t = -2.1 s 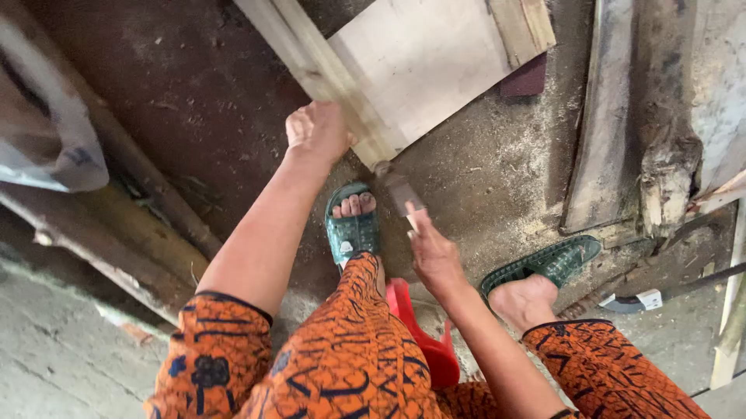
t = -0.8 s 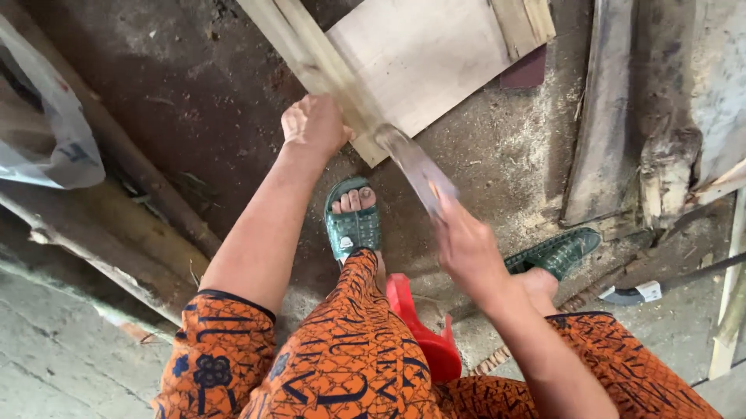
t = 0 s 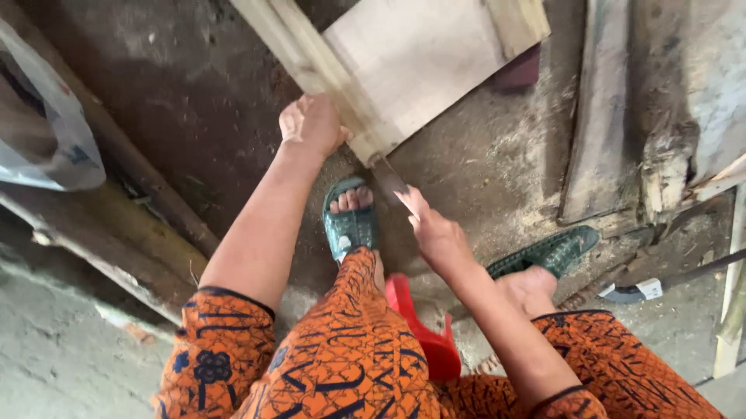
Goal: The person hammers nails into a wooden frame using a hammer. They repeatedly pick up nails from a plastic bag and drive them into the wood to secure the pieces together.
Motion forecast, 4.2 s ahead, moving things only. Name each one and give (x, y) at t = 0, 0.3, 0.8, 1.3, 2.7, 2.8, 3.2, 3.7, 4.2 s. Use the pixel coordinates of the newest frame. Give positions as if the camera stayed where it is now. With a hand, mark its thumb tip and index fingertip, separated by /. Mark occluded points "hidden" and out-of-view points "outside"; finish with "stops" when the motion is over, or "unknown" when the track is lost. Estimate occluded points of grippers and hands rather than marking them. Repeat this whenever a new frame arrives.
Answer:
claw hammer: (404, 200) (448, 230) (484, 197) (463, 215) (463, 213) (463, 213) (463, 213) (468, 208) (489, 212)
wooden frame with plywood panel: (396, 56) (395, 56) (390, 45) (376, 16) (373, 59) (381, 62) (396, 60) (403, 54) (403, 54)
left hand: (350, 134)/(327, 122) (346, 134)/(329, 125) (349, 126)/(334, 130) (360, 138)/(338, 144) (328, 97)/(313, 99) (330, 109)/(318, 114) (321, 127)/(286, 115) (23, 91)/(42, 69) (31, 98)/(26, 96)
right hand: (411, 221)/(409, 189) (439, 250)/(441, 236) (470, 218)/(477, 186) (472, 218)/(471, 195) (550, 40)/(550, 43) (540, 61)/(543, 59) (555, 93)/(558, 76) (455, 239)/(472, 238) (480, 243)/(476, 232)

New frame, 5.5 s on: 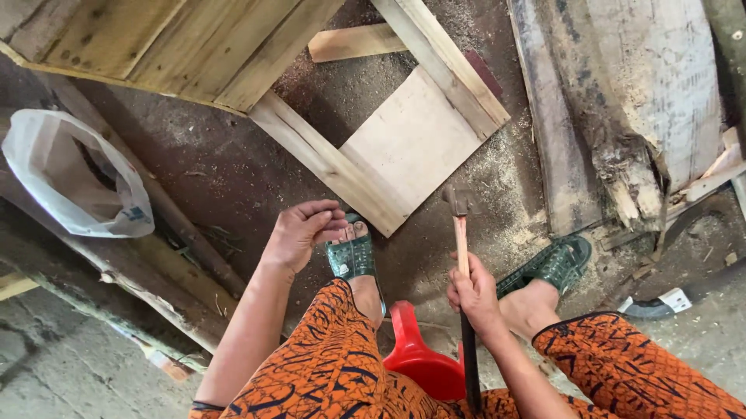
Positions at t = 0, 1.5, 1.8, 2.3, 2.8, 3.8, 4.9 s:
claw hammer: (460, 233) (465, 233) (425, 224) (401, 196) (392, 194) (394, 195) (401, 192)
small metal nail: (349, 240) (336, 178) (333, 156) (337, 157) (341, 156) stops
left hand: (331, 215)/(337, 205) (333, 183)/(332, 176) (334, 159)/(331, 156) (339, 161)/(335, 157) (341, 160)/(338, 158) stops
right hand: (457, 271)/(452, 254) (464, 259)/(456, 254) (429, 243)/(424, 234) (404, 215)/(402, 208) (393, 209)/(391, 199) (392, 207)/(395, 199) (396, 206)/(403, 207)

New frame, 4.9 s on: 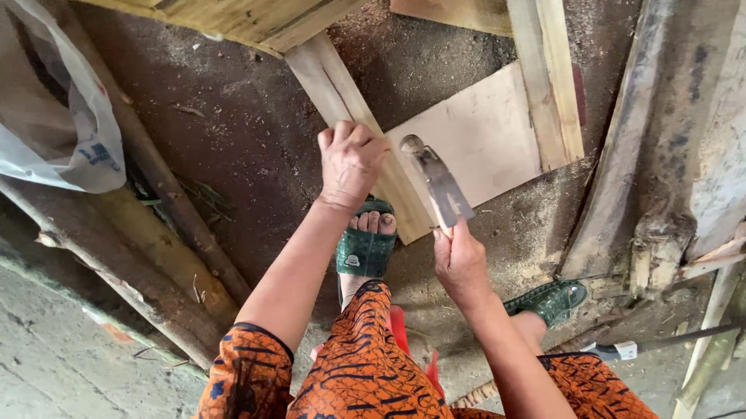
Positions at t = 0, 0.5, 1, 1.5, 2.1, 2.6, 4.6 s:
claw hammer: (446, 214) (448, 216) (422, 203) (440, 214) (418, 201) stops
left hand: (388, 152)/(382, 153) (374, 137)/(369, 138) (375, 130)/(377, 124) (391, 153)/(376, 125) (372, 153)/(376, 112) (355, 137)/(375, 126) (350, 134)/(379, 119)
right hand: (439, 232)/(444, 231) (439, 233)/(445, 222) (419, 229)/(424, 223) (434, 235)/(437, 227) (426, 221)/(428, 204) (426, 222)/(432, 204) (438, 222)/(428, 182)

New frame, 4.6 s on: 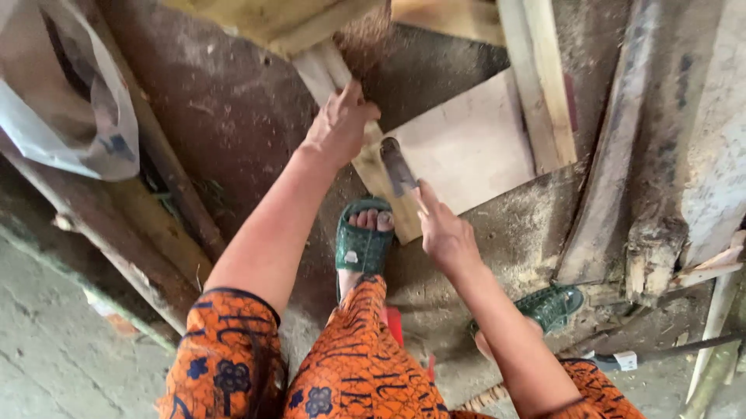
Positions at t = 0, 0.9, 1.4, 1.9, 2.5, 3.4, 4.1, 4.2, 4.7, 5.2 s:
claw hammer: (415, 192) (409, 194) (502, 203) (513, 251) (510, 247) (515, 242) (512, 249) (511, 251) (509, 252) (510, 245)
left hand: (348, 129)/(377, 116) (359, 133)/(369, 120) (382, 135)/(374, 105) (353, 127)/(331, 123) (374, 140)/(368, 128) (249, 120)/(253, 107) (47, 61)/(59, 66) (49, 62)/(59, 67) (96, 81)/(64, 71) (55, 58)/(64, 52)
right hand: (431, 217)/(422, 179) (425, 221)/(421, 188) (484, 228)/(508, 198) (496, 262)/(509, 248) (497, 260)/(505, 248) (498, 257)/(502, 250) (496, 263)/(498, 258) (495, 263)/(495, 262) (495, 265)/(503, 254) (493, 261)/(508, 245)

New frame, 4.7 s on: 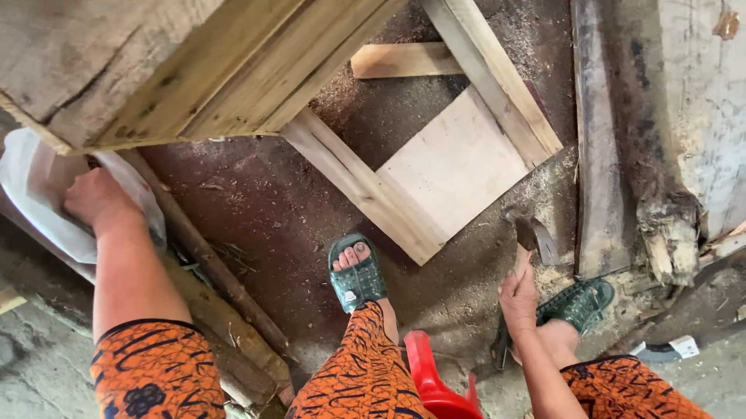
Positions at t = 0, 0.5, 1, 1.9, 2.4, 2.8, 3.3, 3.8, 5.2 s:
claw hammer: (523, 258) (521, 252) (521, 253) (514, 249) (492, 245) (492, 245) (488, 250) (500, 251) (392, 237)
small metal nail: hidden hidden hidden hidden hidden (375, 249) (364, 200) (366, 198) (358, 199)
left hand: (131, 187)/(106, 185) (97, 181)/(103, 174) (199, 214)/(213, 224) (337, 225)/(335, 229) (366, 259)/(370, 256) (375, 249)/(374, 243) (355, 198)/(353, 196) stops
right hand: (513, 274)/(520, 262) (510, 270)/(522, 252) (502, 282)/(529, 251) (504, 265)/(510, 247) (381, 266)/(375, 257) (378, 246)/(370, 244) (481, 270)/(505, 252) (488, 277)/(495, 261) (399, 257)/(402, 242)

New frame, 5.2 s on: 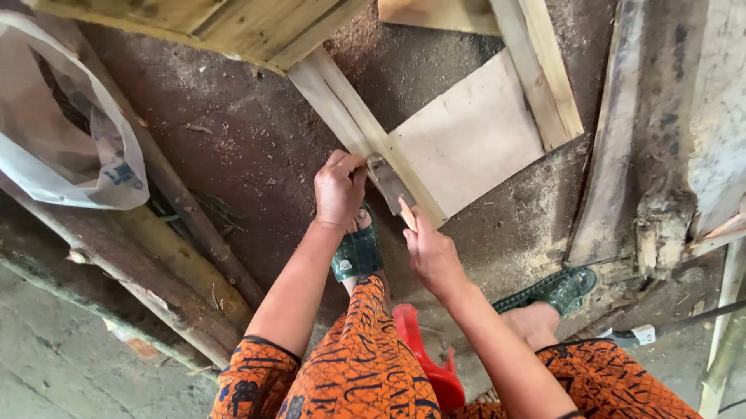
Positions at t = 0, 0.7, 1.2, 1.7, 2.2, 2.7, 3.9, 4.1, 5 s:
claw hammer: (406, 209) (418, 216) (417, 223) (436, 218) (431, 206) (443, 212) (444, 215) (438, 219) (407, 211)
left hand: (363, 165)/(363, 162) (357, 157)/(352, 160) (358, 160)/(356, 163) (348, 136)/(338, 148) (354, 135)/(340, 145) (350, 134)/(342, 140) (372, 161)/(353, 163) (374, 159)/(355, 165) (356, 145)/(344, 148)
right hand: (407, 231)/(410, 215) (422, 231)/(418, 212) (419, 234)/(418, 213) (434, 234)/(436, 230) (424, 228)/(423, 206) (438, 226)/(442, 216) (439, 238)/(443, 221) (435, 237)/(436, 227) (406, 234)/(409, 220)

